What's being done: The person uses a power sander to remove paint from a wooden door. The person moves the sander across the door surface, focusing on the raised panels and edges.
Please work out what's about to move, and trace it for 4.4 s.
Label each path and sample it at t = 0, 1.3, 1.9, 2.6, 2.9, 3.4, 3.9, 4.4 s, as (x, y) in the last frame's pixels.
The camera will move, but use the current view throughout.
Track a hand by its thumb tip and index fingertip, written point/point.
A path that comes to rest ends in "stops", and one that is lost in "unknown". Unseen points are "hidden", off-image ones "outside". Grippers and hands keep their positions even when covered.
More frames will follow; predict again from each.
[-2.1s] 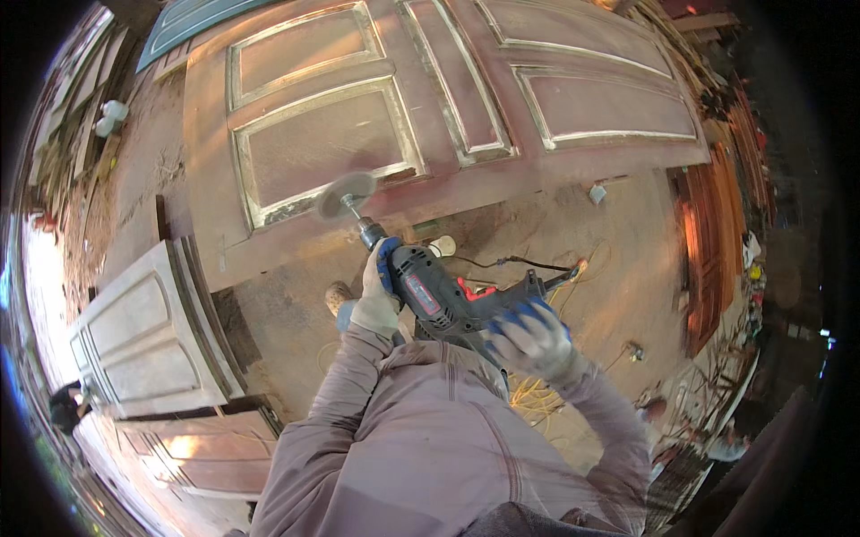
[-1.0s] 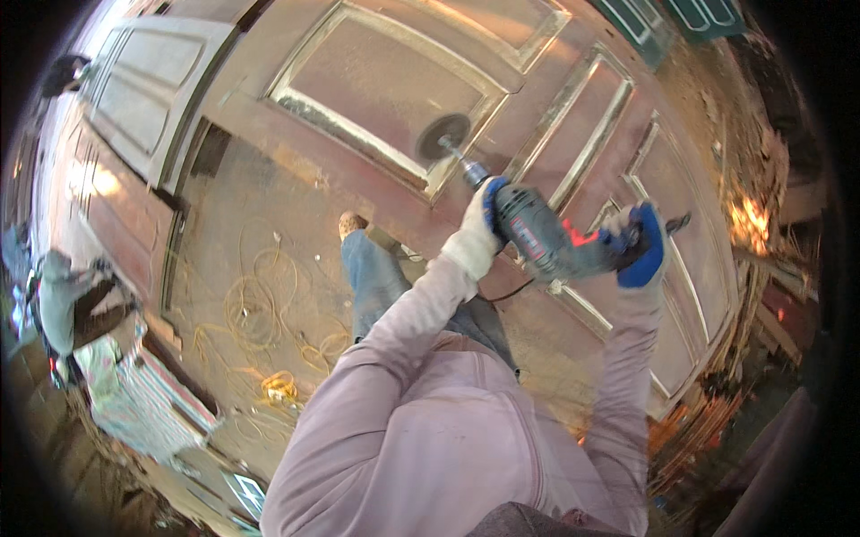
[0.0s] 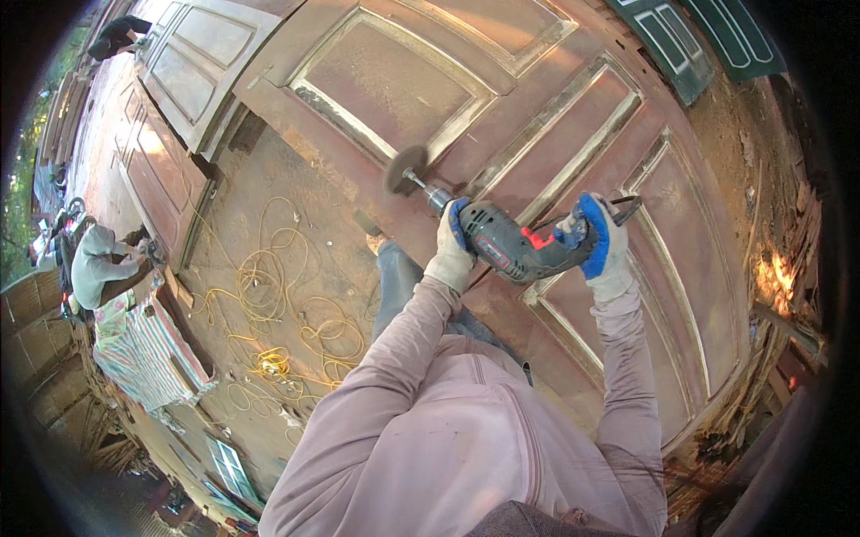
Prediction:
gray power drill with sanding disc: (497, 240) (542, 207) (566, 182) (567, 192) (529, 239) (576, 169) (576, 172) (542, 214)
left hand: (457, 199)/(466, 202) (506, 162)/(513, 165) (533, 133)/(536, 139) (534, 145)/(538, 150) (490, 198)/(500, 201) (541, 124)/(549, 129) (539, 124)/(548, 129) (500, 171)/(511, 175)
right hand: (590, 199)/(586, 209) (631, 176)/(628, 181) (656, 168)/(652, 180) (657, 182)/(650, 193) (621, 218)/(615, 228) (660, 133)/(658, 146) (659, 138)/(657, 151) (629, 178)/(627, 187)

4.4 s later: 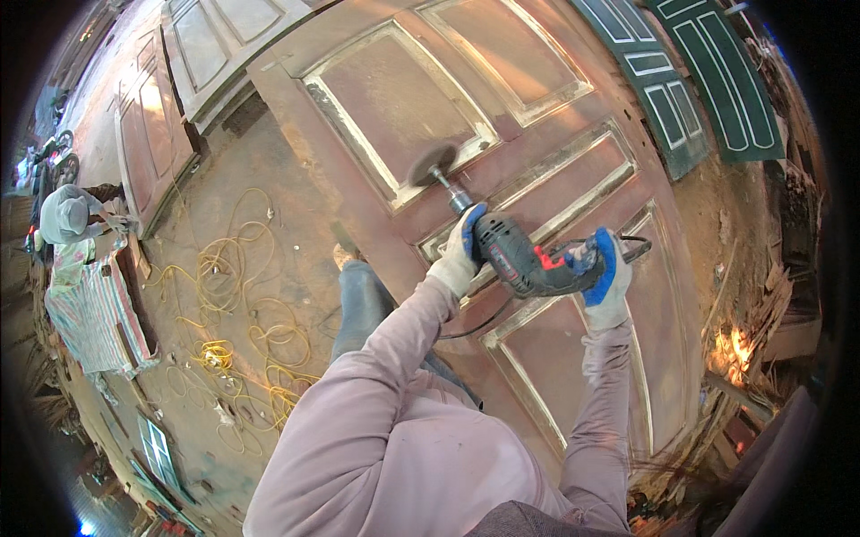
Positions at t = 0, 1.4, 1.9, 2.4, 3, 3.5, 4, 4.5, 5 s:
gray power drill with sanding disc: (509, 254) (546, 215) (528, 226) (533, 217) (523, 228) (509, 238) (550, 208) (500, 242) (482, 257)
left hand: (477, 205)/(487, 210) (519, 170)/(529, 176) (500, 183)/(514, 187) (506, 174)/(516, 179) (496, 183)/(506, 190) (479, 196)/(490, 200) (525, 164)/(534, 170) (475, 197)/(485, 201) (459, 209)/(470, 216)
right hand: (603, 233)/(599, 241) (636, 186)/(631, 198) (622, 190)/(618, 203) (625, 168)/(620, 184) (616, 197)/(608, 206) (608, 201)/(597, 213) (642, 162)/(636, 179) (597, 205)/(588, 217) (579, 231)/(572, 240)

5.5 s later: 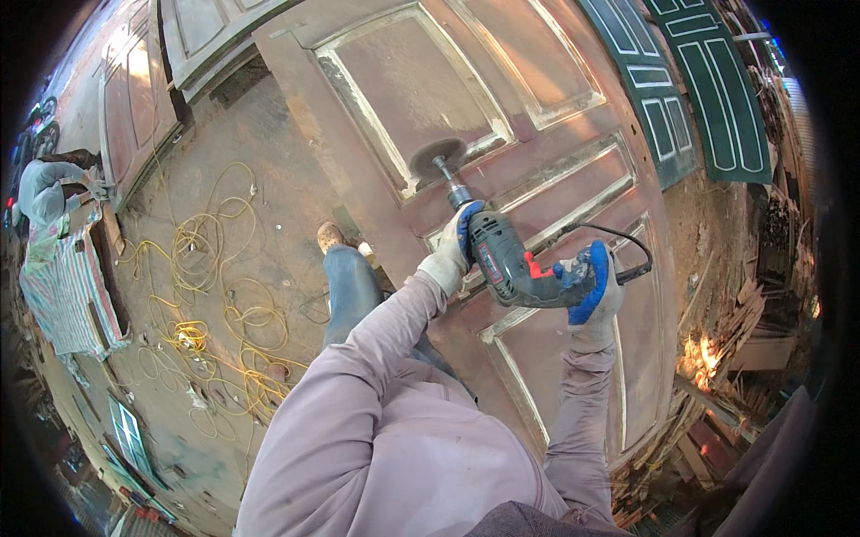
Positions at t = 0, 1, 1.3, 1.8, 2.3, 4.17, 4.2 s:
gray power drill with sanding disc: (499, 255) (453, 283) (404, 288) (350, 247) (416, 274) (451, 229) (450, 223)
left hand: (474, 205)/(481, 211) (436, 225)/(442, 232) (409, 231)/(413, 236) (381, 200)/(383, 207) (423, 221)/(429, 230) (464, 177)/(464, 183) (465, 172)/(466, 177)
right hand: (599, 248)/(592, 259) (554, 294)/(540, 306) (491, 338)/(479, 340) (405, 327)/(383, 332) (510, 311)/(502, 311) (523, 303)/(509, 306) (518, 301)/(503, 304)

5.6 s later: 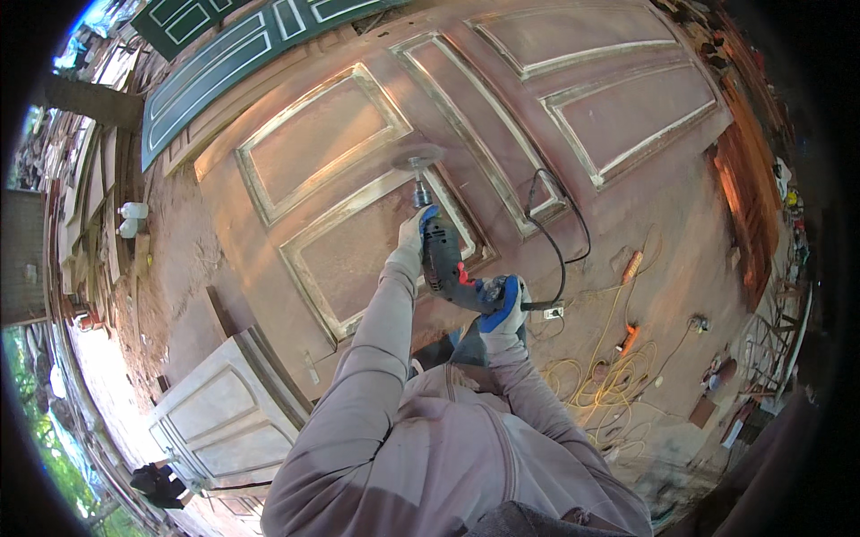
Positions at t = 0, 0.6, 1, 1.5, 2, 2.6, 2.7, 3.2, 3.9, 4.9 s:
gray power drill with sanding disc: (442, 258) (455, 252) (458, 251) (453, 248) (450, 249) (453, 246) (467, 243) (433, 260) (451, 258) (449, 259)
left hand: (429, 207)/(433, 215) (433, 208)/(440, 213) (432, 208)/(444, 214) (430, 208)/(443, 213) (432, 205)/(442, 210) (427, 207)/(440, 212) (443, 198)/(456, 205) (404, 224)/(414, 226) (427, 215)/(432, 218) (435, 215)/(442, 218)
right hand: (513, 280)/(500, 286) (531, 262)/(523, 267) (533, 259)/(525, 258) (525, 248)/(519, 249) (518, 243)/(513, 243) (524, 236)/(520, 234) (542, 233)/(538, 229) (514, 255)/(510, 257) (534, 265)/(527, 268) (536, 263)/(530, 270)

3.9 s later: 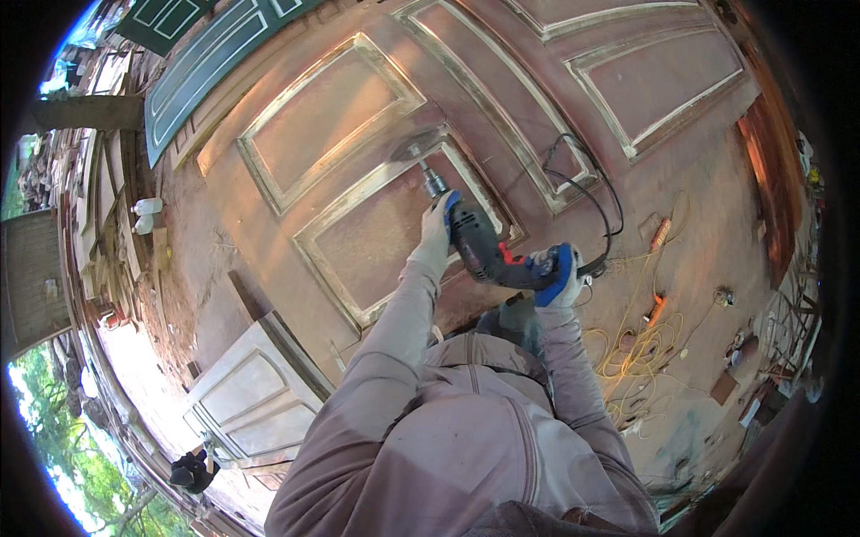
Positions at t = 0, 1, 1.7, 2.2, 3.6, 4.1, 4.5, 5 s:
gray power drill with sanding disc: (476, 240) (474, 243) (460, 257) (435, 267) (423, 276) (450, 260) (417, 278) (458, 257)
left hand: (449, 193)/(454, 195) (457, 193)/(465, 196) (436, 204)/(446, 207) (407, 221)/(417, 223) (401, 225)/(412, 228) (428, 206)/(439, 209) (397, 230)/(406, 231) (438, 204)/(447, 205)
right hand: (566, 249)/(558, 253) (569, 251)/(562, 260) (554, 250)/(544, 263) (523, 246)/(518, 255) (506, 271)/(500, 285) (537, 256)/(529, 270) (496, 277)/(491, 288) (545, 258)/(536, 271)

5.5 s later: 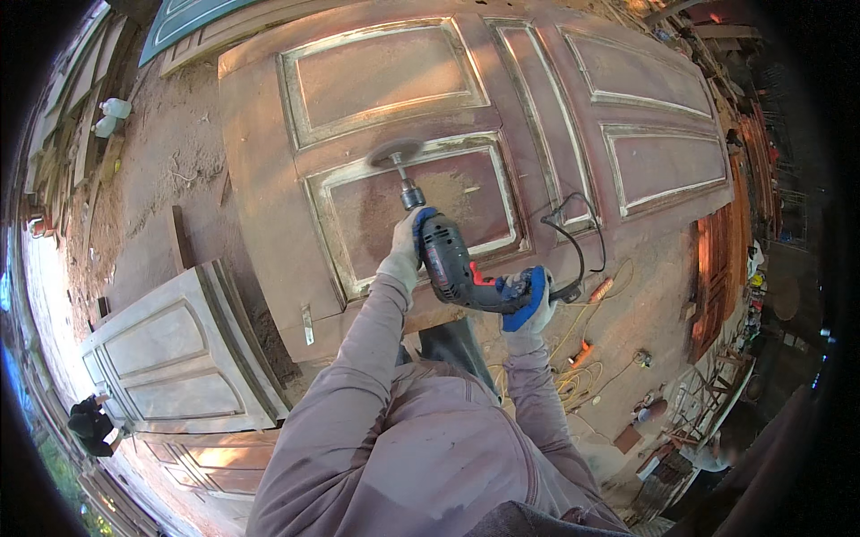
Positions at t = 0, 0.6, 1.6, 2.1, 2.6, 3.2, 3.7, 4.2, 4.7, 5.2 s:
gray power drill with sanding disc: (445, 256) (467, 254) (498, 247) (414, 270) (381, 276) (379, 278) (405, 271) (416, 262) (394, 269) (388, 273)
left hand: (426, 207)/(434, 212) (463, 199)/(465, 203) (490, 192)/(491, 197) (398, 215)/(404, 218) (366, 220)/(372, 225) (359, 221)/(366, 225) (388, 212)/(395, 217) (411, 206)/(417, 210) (378, 212)/(387, 215) (369, 217)/(377, 218)
right hand: (541, 272)/(535, 280) (548, 287)/(536, 294) (581, 275)/(568, 283) (507, 279)/(497, 292) (472, 286)/(462, 297) (473, 273)/(462, 290) (500, 276)/(489, 290) (502, 283)/(491, 292) (485, 284)/(473, 294) (474, 285)/(466, 290)

